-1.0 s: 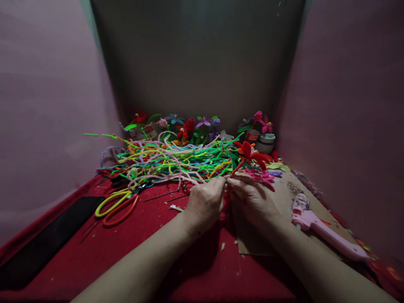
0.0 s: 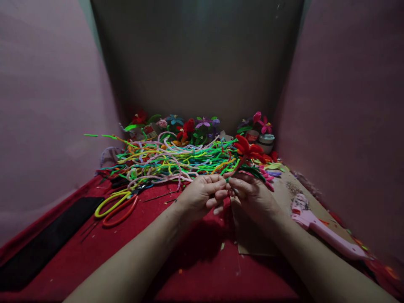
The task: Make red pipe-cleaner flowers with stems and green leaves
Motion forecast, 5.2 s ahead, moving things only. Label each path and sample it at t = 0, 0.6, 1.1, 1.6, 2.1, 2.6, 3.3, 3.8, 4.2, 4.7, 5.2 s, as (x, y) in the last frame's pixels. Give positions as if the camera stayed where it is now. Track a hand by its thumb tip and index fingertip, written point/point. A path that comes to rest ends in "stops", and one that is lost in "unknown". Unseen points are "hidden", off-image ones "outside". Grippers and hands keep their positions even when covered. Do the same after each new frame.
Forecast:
right hand: (229, 181)/(224, 176) (229, 182)/(225, 187) (230, 181)/(232, 186) (230, 180)/(227, 183) (232, 182)/(227, 184) (230, 183)/(228, 179) (232, 183)/(235, 185) (230, 181)/(230, 181) (230, 182)/(227, 181) (229, 181)/(226, 185) (232, 181)/(231, 181)

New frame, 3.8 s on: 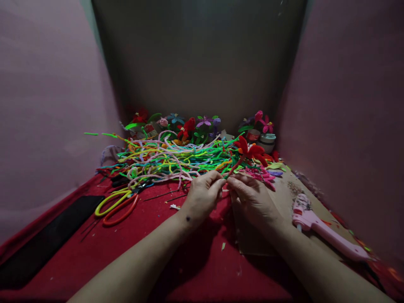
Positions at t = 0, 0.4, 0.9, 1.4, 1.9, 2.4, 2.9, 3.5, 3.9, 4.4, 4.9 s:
left hand: (225, 180)/(224, 189) (229, 179)/(227, 186) (225, 186)/(228, 191) (229, 181)/(227, 187) (229, 183)/(230, 190) (233, 185)/(230, 191) (230, 185)/(230, 192) (233, 182)/(232, 190) (233, 183)/(235, 188) (232, 186)/(234, 194) (233, 183)/(230, 191)

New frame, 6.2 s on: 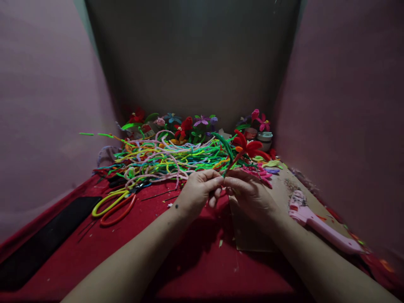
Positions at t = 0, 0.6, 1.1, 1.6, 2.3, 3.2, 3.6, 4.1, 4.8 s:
left hand: (225, 178)/(222, 186) (225, 178)/(225, 186) (227, 184)/(226, 185) (219, 184)/(221, 190) (226, 178)/(223, 184) (229, 180)/(228, 191) (227, 184)/(229, 187) (225, 183)/(227, 185) (227, 179)/(220, 188)

